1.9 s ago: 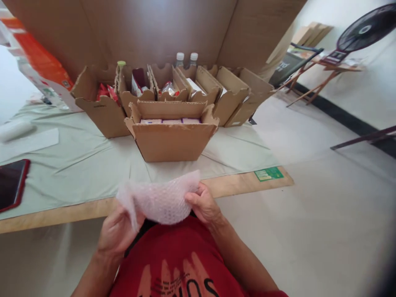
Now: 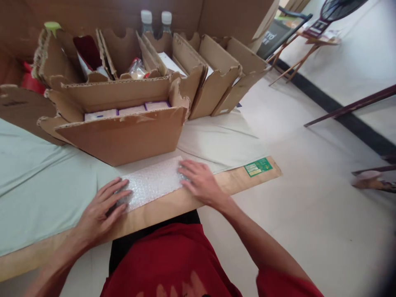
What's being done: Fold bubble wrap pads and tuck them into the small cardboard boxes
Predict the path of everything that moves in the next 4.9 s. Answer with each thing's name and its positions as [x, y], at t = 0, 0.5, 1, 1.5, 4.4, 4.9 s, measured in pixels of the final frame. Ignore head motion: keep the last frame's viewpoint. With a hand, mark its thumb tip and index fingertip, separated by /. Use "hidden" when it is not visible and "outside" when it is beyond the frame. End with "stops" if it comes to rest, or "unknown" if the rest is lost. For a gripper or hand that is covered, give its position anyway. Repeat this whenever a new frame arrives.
clear bubble wrap sheet: [153, 182] [150, 182] [143, 174] [148, 176] [123, 103] [123, 103]
open cardboard box with purple-and-white packs: [124, 130] [124, 130] [124, 130] [124, 130] [124, 130] [131, 124]
left hand: [124, 200]/[133, 190] [121, 188]/[118, 186] [103, 200]/[113, 198] [124, 190]/[132, 188] unknown
right hand: [178, 181]/[174, 173] [174, 165]/[172, 161] [193, 171]/[181, 175] [143, 192]/[134, 190] [189, 75]/[179, 83] [162, 131]/[168, 113]

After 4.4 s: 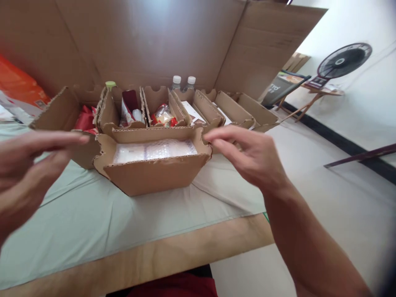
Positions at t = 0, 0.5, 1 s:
clear bubble wrap sheet: [155, 151] [155, 151] [144, 153]
open cardboard box with purple-and-white packs: [155, 166] [155, 165] [142, 181]
right hand: [213, 138]/[204, 140] [182, 174]/[187, 155] [190, 194]/[193, 171]

